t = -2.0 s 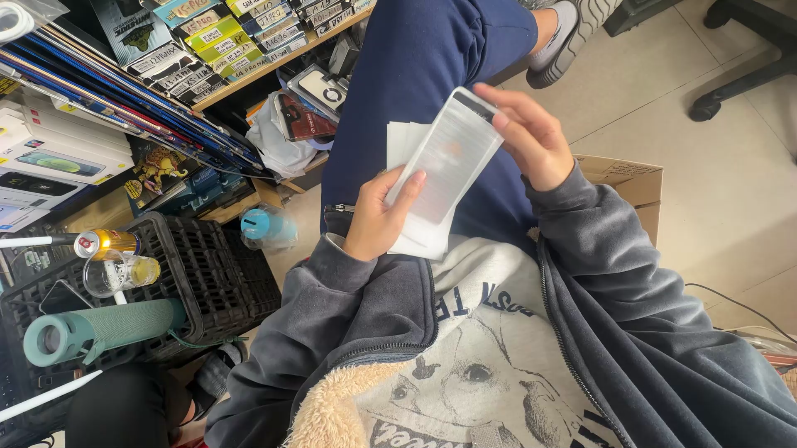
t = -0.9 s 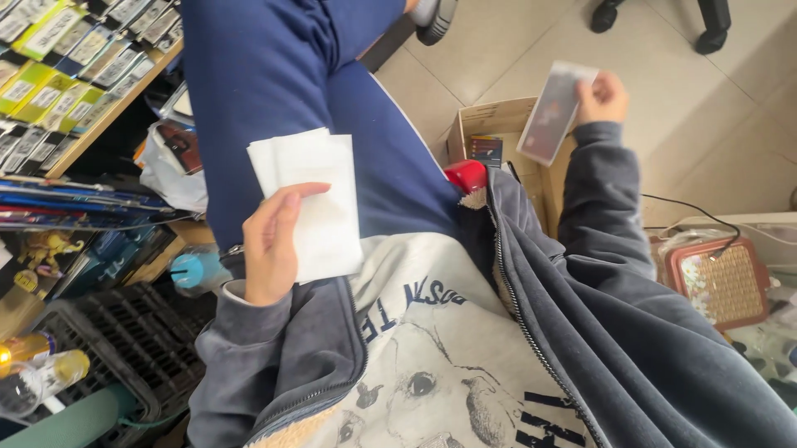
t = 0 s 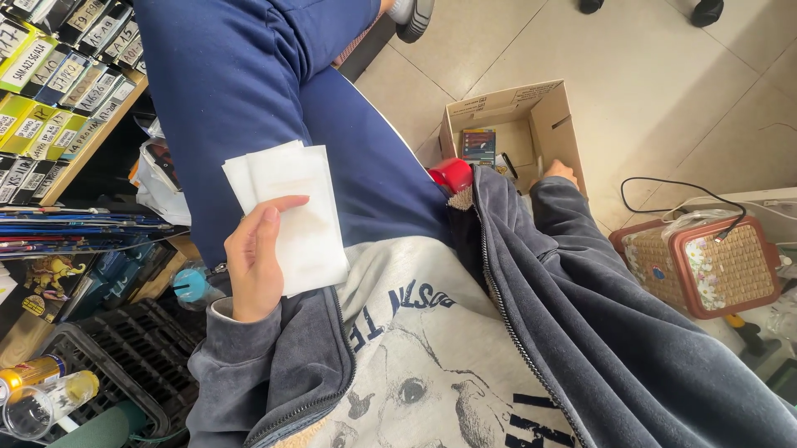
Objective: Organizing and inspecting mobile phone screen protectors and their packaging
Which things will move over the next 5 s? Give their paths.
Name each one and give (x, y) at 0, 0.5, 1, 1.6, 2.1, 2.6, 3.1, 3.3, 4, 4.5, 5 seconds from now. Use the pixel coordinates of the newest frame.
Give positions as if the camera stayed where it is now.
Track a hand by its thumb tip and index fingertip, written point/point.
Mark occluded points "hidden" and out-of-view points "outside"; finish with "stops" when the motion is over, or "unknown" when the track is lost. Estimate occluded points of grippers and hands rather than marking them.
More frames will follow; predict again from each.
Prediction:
stack of white protector sleeves: (293, 218) (288, 223) (291, 236) (304, 223) (305, 226) (309, 226) (308, 228) (307, 227) (303, 224) (307, 226) (313, 229)
clear screen protector with gold logo: hidden hidden hidden hidden hidden hidden hidden hidden (348, 134) (388, 55) (326, 134)
left hand: (268, 210)/(305, 202) (266, 211)/(302, 204) (273, 233)/(298, 207) (312, 211)/(322, 191) (294, 206)/(296, 167) (319, 212)/(325, 198) (332, 222)/(335, 202) (334, 220)/(338, 198) (318, 211)/(330, 210) (303, 206)/(318, 184) (305, 205)/(323, 190)
right hand: (531, 189)/(545, 182) (500, 193)/(514, 184) (502, 99)/(505, 88) (334, 128)/(336, 130) (335, 154)/(337, 131) (333, 136)/(338, 159) (334, 138)/(356, 163) (337, 166)/(342, 170) (358, 99)/(351, 107) (411, 46)/(391, 63) (335, 127)/(330, 77)

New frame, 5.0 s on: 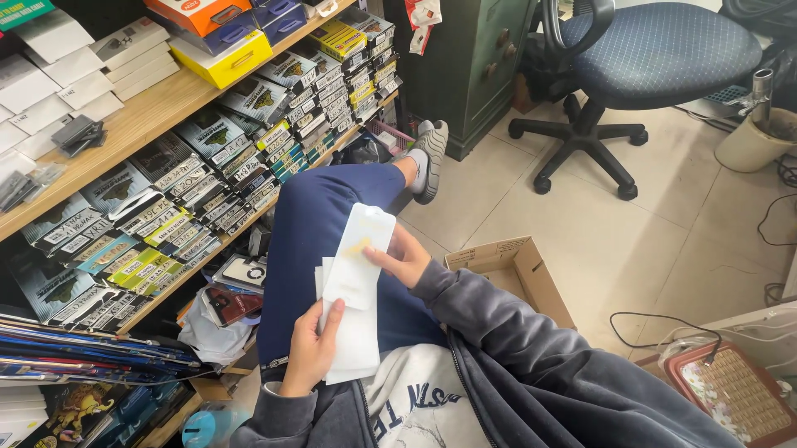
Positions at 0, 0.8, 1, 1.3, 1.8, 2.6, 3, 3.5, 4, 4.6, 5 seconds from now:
clear screen protector with gold logo: (359, 256) (348, 254) (348, 251) (353, 256) (355, 256) (351, 255) (350, 255) (343, 251) (337, 248) (356, 255) (355, 258)
left hand: (340, 304)/(351, 298) (329, 301)/(345, 303) (326, 299)/(343, 300) (333, 302)/(347, 308) (334, 302)/(347, 309) (329, 299)/(344, 300) (328, 300)/(343, 300) (320, 296)/(337, 296) (315, 297)/(329, 287) (329, 300)/(344, 299) (331, 301)/(345, 299)
right hand: (366, 250)/(363, 223) (375, 242)/(366, 204) (356, 307)/(327, 285) (375, 239)/(363, 207) (366, 257)/(354, 229) (364, 277)/(349, 256) (375, 239)/(371, 202) (365, 266)/(349, 242) (359, 296)/(334, 294) (359, 310)/(327, 291) (365, 259)/(351, 224)

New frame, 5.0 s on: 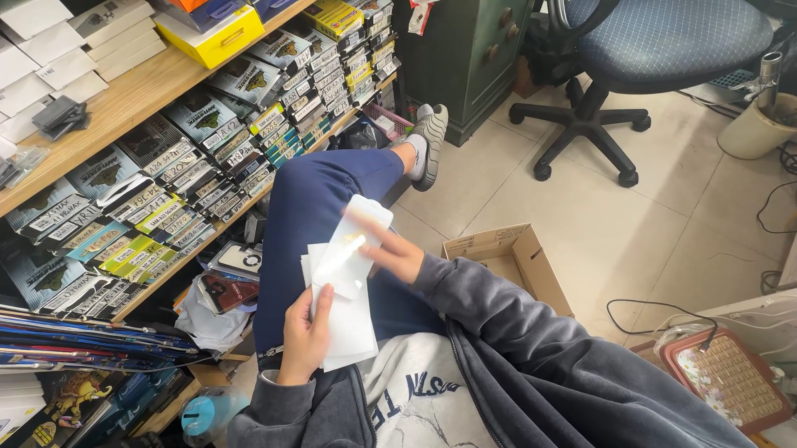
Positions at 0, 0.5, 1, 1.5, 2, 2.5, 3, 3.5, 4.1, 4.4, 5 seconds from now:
stack of white protector sleeves: (336, 314) (335, 314) (334, 312) (331, 310) (325, 308) (331, 308) (332, 301) (330, 301) (325, 299) (316, 298) (317, 298)
clear screen protector with gold logo: (352, 246) (350, 246) (348, 245) (345, 242) (334, 238) (344, 242) (348, 243) (347, 241) (340, 239) (327, 236) (326, 233)
white protector sleeve: (346, 312) (345, 312) (344, 310) (341, 308) (335, 305) (341, 305) (339, 299) (337, 299) (333, 296) (324, 294) (325, 293)
left hand: (327, 290)/(342, 288) (326, 290)/(341, 296) (322, 288)/(339, 293) (316, 286)/(333, 283) (307, 286)/(325, 279) (318, 282)/(334, 300) (322, 282)/(336, 294) (319, 283)/(334, 293) (312, 280)/(328, 298) (303, 279)/(321, 294) (298, 277)/(319, 285)
right hand: (362, 248)/(348, 212) (369, 231)/(366, 190) (363, 245)/(350, 214) (356, 294)/(325, 281) (356, 297)/(326, 288) (375, 236)/(371, 194) (372, 228)/(366, 188) (359, 261)/(341, 228) (360, 267)/(340, 236) (353, 277)/(332, 258) (356, 276)/(334, 255)

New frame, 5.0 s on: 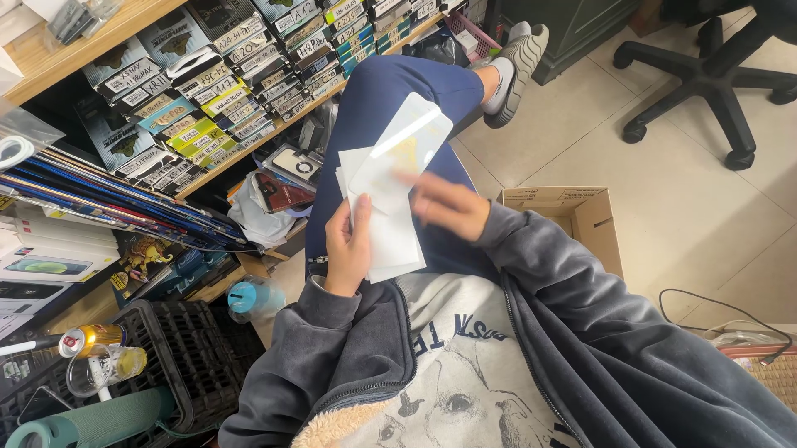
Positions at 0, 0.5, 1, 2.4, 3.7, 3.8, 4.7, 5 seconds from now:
stack of white protector sleeves: (379, 219) (384, 225) (390, 228) (392, 229) (387, 227) (384, 227) (391, 229) (392, 230)
clear screen protector with gold logo: (401, 152) (406, 158) (414, 165) (421, 166) (406, 161) (406, 160) (420, 169) (419, 169)
white protector sleeve: (387, 217) (393, 224) (399, 227) (401, 228) (395, 225) (392, 223) (400, 229) (400, 228)
left hand: (364, 193)/(382, 206) (373, 200)/(386, 201) (383, 202)/(393, 217) (386, 202)/(394, 224) (374, 194)/(384, 218) (369, 194)/(382, 215) (382, 202)/(390, 224) (383, 197)/(391, 224)
right hand: (420, 205)/(399, 178) (440, 172)/(454, 116) (447, 162)/(457, 106) (438, 165)/(451, 109) (431, 176)/(446, 120) (419, 194)/(408, 156) (411, 236)/(386, 194) (440, 165)/(454, 106)

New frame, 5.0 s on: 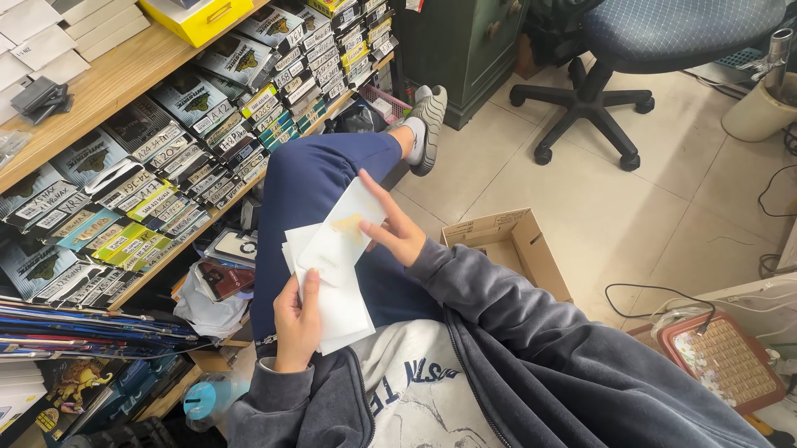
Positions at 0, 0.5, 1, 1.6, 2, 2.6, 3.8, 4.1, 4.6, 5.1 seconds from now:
clear screen protector with gold logo: (342, 231) (343, 231) (352, 229) (390, 184) (386, 185) (387, 184) (376, 211) (363, 238) (349, 269) hidden
white protector sleeve: (335, 290) (336, 289) (339, 290) (348, 286) (346, 288) (345, 290) (353, 290) (351, 288) (348, 284) (358, 266)
left hand: (312, 265)/(327, 287) (314, 268)/(328, 286) (318, 271)/(331, 283) (335, 276)/(338, 288) (338, 275)/(342, 289) (341, 277)/(344, 281) (338, 276)/(347, 281) (335, 275)/(345, 277) (334, 274)/(342, 268) (324, 276)/(333, 272)
right hand: (362, 224)/(364, 171) (352, 255)/(335, 217) (364, 230)/(357, 226) (403, 184)/(396, 179) (400, 187)/(393, 180) (403, 187)/(392, 177) (383, 198)/(376, 197) (369, 218)/(364, 199) (361, 244)/(352, 208) (369, 230)/(366, 207)

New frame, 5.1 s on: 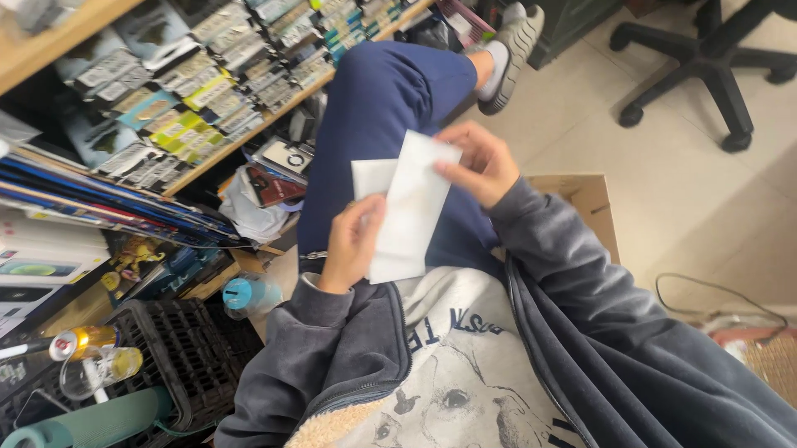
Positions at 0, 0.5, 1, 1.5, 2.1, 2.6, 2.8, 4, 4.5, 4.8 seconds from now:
stack of white protector sleeves: (377, 218) (394, 222) (391, 218) (393, 221) (392, 227) (398, 228) (397, 227) (386, 227) stops
white protector sleeve: (415, 202) (581, 198) (557, 261) (555, 274) hidden hidden hidden hidden hidden hidden
clear screen protector with gold logo: hidden hidden hidden hidden hidden hidden hidden (417, 208) (431, 177) (440, 157)
left hand: (380, 206)/(389, 203) (389, 210)/(407, 207) (386, 206)/(401, 203) (387, 210)/(404, 206) (387, 216)/(407, 205) (403, 220)/(412, 204) (398, 215)/(407, 195) (414, 225)/(398, 213) (406, 217)/(397, 214) (403, 214)/(397, 215)
right hand: (435, 165)/(437, 138) (603, 180)/(613, 180) (573, 248)/(580, 244) (550, 277)/(556, 272) (491, 122)/(482, 110) (419, 190)/(418, 172) (423, 182)/(424, 173) (437, 157)/(432, 160) (448, 147)/(446, 152) (444, 154)/(444, 160)

